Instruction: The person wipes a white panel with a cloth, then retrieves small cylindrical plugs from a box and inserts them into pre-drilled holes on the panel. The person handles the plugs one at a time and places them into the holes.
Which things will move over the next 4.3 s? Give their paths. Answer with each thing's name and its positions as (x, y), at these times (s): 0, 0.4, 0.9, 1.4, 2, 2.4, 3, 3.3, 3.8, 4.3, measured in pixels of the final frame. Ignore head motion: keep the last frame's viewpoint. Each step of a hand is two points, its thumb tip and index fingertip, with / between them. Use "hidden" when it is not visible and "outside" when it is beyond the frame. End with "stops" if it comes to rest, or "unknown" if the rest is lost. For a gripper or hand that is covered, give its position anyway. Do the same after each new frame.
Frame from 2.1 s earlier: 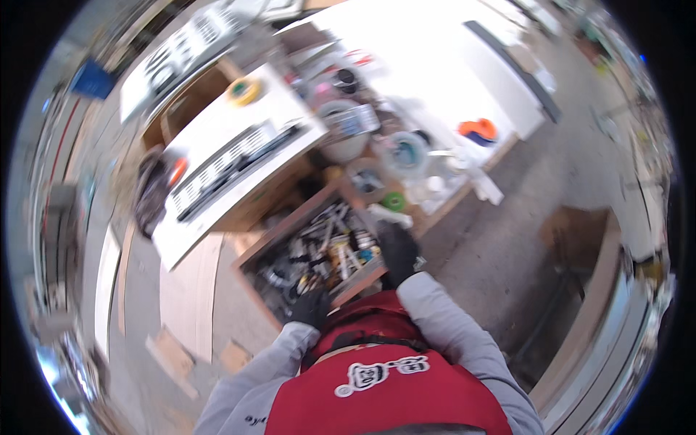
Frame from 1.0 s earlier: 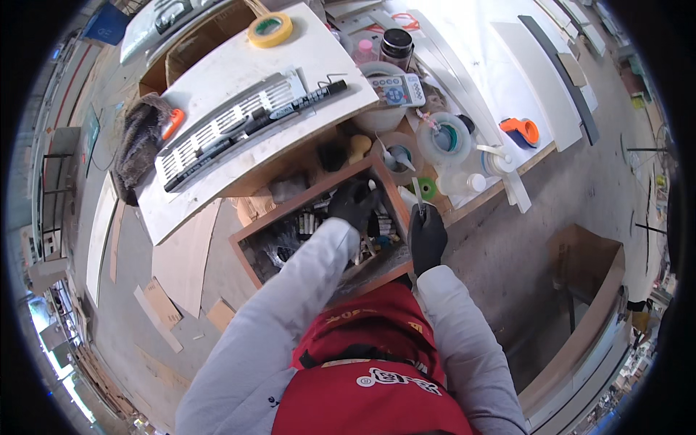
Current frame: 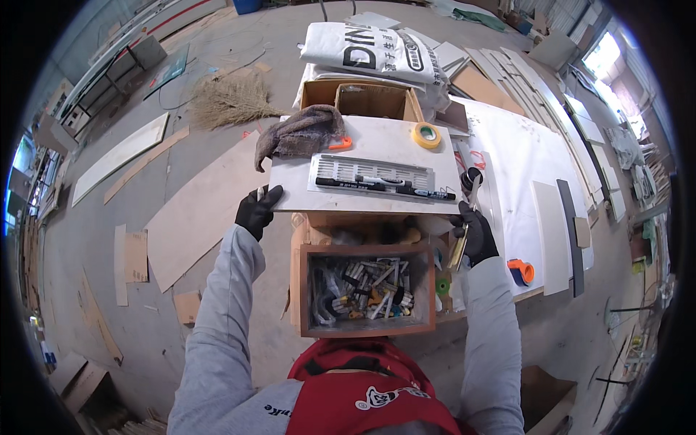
white lid board: (368, 165) (365, 225) (369, 299) (368, 286) (368, 286) hidden hidden hidden hidden hidden
metal utility knife: (464, 228) (476, 284) (461, 336) (454, 327) outside outside outside outside outside outside
short white wax stick: (261, 194) (250, 272) (273, 334) (258, 316) (477, 406) outside (533, 427) outside outside outside
left hand: (279, 187)/(279, 190) (270, 265)/(268, 253) (292, 332)/(287, 319) (272, 311)/(270, 307) (480, 413)/(490, 401) outside (530, 434)/(526, 433) outside outside outside
right hand: (463, 203)/(458, 207) (477, 268)/(470, 268) (460, 327)/(454, 328) (451, 317)/(451, 312) (485, 434)/(470, 431) outside outside outside outside outside

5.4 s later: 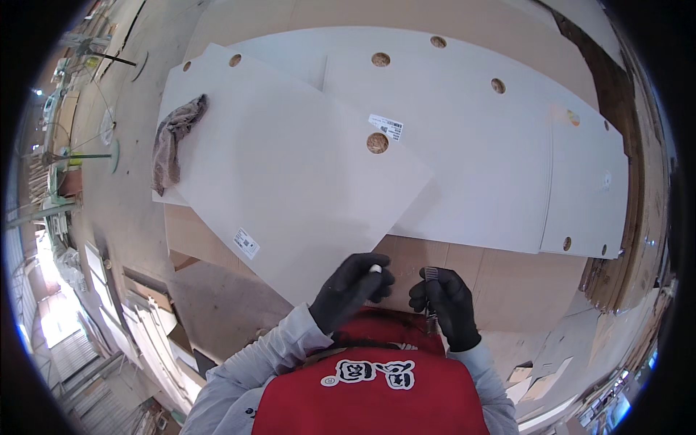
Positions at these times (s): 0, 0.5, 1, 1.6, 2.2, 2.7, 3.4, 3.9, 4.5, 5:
metal utility knife: (431, 299) (469, 271) (480, 258) (449, 240) (448, 237) (442, 237) (464, 240) (467, 241) (474, 238) (469, 241)
short white wax stick: (374, 270) (408, 272) (413, 256) (421, 210) hidden hidden hidden hidden hidden hidden
left hand: (372, 277)/(381, 261) (412, 281)/(418, 260) (417, 265)/(423, 245) (416, 217)/(421, 196) (413, 226)/(425, 210) (412, 233)/(425, 219) (416, 228)/(424, 217) (411, 228)/(422, 218) (411, 227)/(429, 213) (413, 229)/(430, 215)
right hand: (435, 281)/(424, 276) (434, 285)/(432, 256) (439, 269)/(436, 245) (444, 192)/(432, 198) (441, 190)/(431, 196) (442, 187)/(431, 193) (442, 186)/(433, 197) stops

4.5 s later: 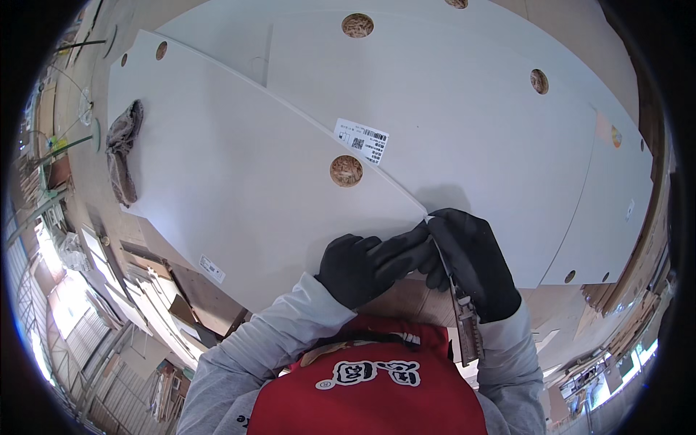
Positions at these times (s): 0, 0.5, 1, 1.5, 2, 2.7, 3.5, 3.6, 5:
metal utility knife: (461, 302) (456, 300) (442, 295) (450, 294) (452, 296) (456, 298) (464, 306) (464, 308) (377, 381)
left hand: (392, 260)/(415, 248) (394, 262)/(416, 251) (397, 265)/(409, 255) (397, 267)/(411, 255) (396, 267)/(415, 253) (396, 266)/(415, 252) (393, 265)/(413, 254) (392, 264)/(412, 254) (419, 416)/(437, 409)
right hand: (440, 220)/(427, 238) (439, 219)/(425, 232) (436, 219)/(421, 228) (436, 220)/(421, 230) (436, 220)/(423, 232) (437, 220)/(422, 234) (434, 227)/(418, 244) (439, 230)/(421, 246) (414, 382)/(413, 373)

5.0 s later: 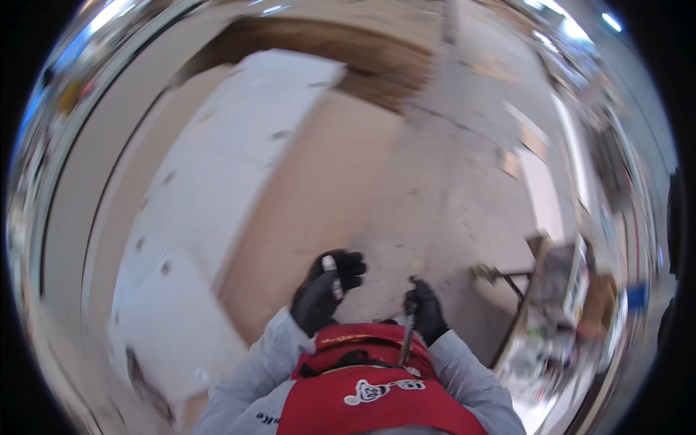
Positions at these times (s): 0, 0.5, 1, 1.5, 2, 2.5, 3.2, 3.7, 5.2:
white lid board: hidden (577, 285) (577, 285) (562, 288) (590, 286) (594, 300) (589, 302) stops
metal utility knife: (409, 324) (526, 330) (550, 320) (546, 325) (583, 328) (591, 339) (554, 312) stops
short white wax stick: (332, 274) (492, 302) (551, 307) (570, 321) (585, 333) (596, 342) (554, 312) stops
left hand: (331, 275)/(344, 253) (522, 320)/(520, 317) (553, 305)/(553, 303) (567, 250)/(558, 247) (597, 240)/(589, 242) (612, 261)/(602, 257) (553, 294)/(553, 298) (543, 302)/(544, 303) (567, 284)/(561, 285)
right hand: (419, 281)/(411, 282) (515, 335)/(516, 326) (545, 318)/(541, 316) (552, 326)/(547, 326) (587, 326)/(581, 330) (596, 339)/(592, 340) (556, 307)/(552, 307) (555, 305)/(551, 304) (561, 302)/(555, 303)

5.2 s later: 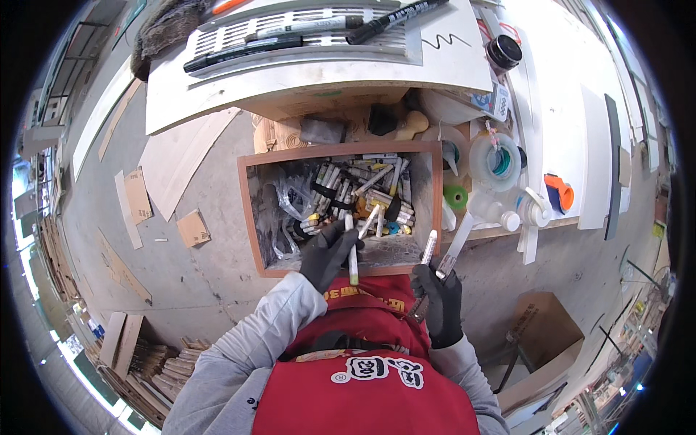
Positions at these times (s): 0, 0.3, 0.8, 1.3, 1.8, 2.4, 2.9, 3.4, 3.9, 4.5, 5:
metal utility knife: (444, 269) (446, 261) (446, 261) (448, 264) (435, 259) (431, 260) (407, 288) (442, 272) (448, 282) (441, 288) (433, 292)
short white wax stick: (430, 248) (439, 241) (437, 241) (419, 257) (406, 261) (400, 259) (394, 286) (438, 257) (421, 275) (416, 279) (410, 273)
white wax stick with yellow end: hidden hidden hidden (400, 245) (384, 261) (378, 258) (378, 273) (423, 258) (417, 252) (418, 259) (410, 251)
white wax stick: (370, 221) (370, 221) (370, 221) (370, 221) (370, 221) (370, 221) (370, 221) (379, 238) (391, 261) (400, 276) (395, 268)
left hand: (354, 231)/(356, 227) (353, 187)/(345, 172) (408, 166)/(402, 154) (399, 262)/(408, 241) (388, 275)/(391, 255) (380, 273)/(383, 254) (379, 278)/(383, 263) (369, 224)/(360, 200) (398, 281)/(406, 252) (406, 295)/(406, 254) (405, 288)/(408, 259)
right hand: (422, 270)/(421, 264) (428, 257)/(427, 251) (422, 256)/(421, 251) (410, 274)/(413, 256) (396, 273)/(405, 252) (396, 273)/(400, 257) (387, 299)/(390, 289) (425, 273)/(425, 264) (412, 288)/(417, 271) (404, 288)/(415, 271) (406, 291)/(418, 275)

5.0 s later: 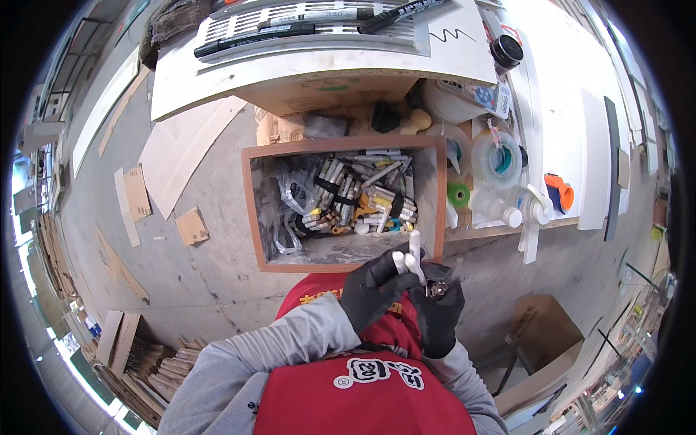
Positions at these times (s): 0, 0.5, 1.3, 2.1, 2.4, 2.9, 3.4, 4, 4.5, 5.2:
metal utility knife: (437, 287) (387, 307) (419, 290) (416, 285) (412, 290) (463, 253) (452, 230) (452, 231) (444, 258) (450, 255)
short white wax stick: (414, 268) (356, 272) (356, 289) (355, 273) (361, 272) (324, 218) (347, 214) (383, 223) (336, 235) (344, 264)
white wax stick with yellow end: (414, 246) (363, 267) (372, 278) (373, 274) (376, 275) (340, 227) (352, 204) (387, 218) (324, 223) (345, 256)
white wax stick: (399, 262) (350, 280) (341, 286) (348, 281) (355, 279) (316, 227) (341, 220) (377, 227) (326, 242) (337, 272)
long white wax stick: hidden hidden hidden hidden hidden hidden hidden hidden (381, 246) (392, 260)
left hand: (410, 282)/(412, 253) (370, 277)/(384, 268) (358, 284)/(372, 278) (368, 279)/(374, 258) (375, 278)/(379, 255) (340, 223)/(347, 215) (365, 219)/(356, 210) (382, 228)/(385, 213) (360, 248)/(347, 212) (361, 276)/(361, 254)
right hand: (410, 286)/(422, 269) (381, 306)/(382, 286) (396, 297)/(395, 284) (391, 295)/(390, 284) (385, 298)/(389, 285) (440, 249)/(448, 240) (438, 229)/(448, 221) (437, 230)/(448, 222) (421, 255)/(423, 241) (428, 257)/(425, 241)

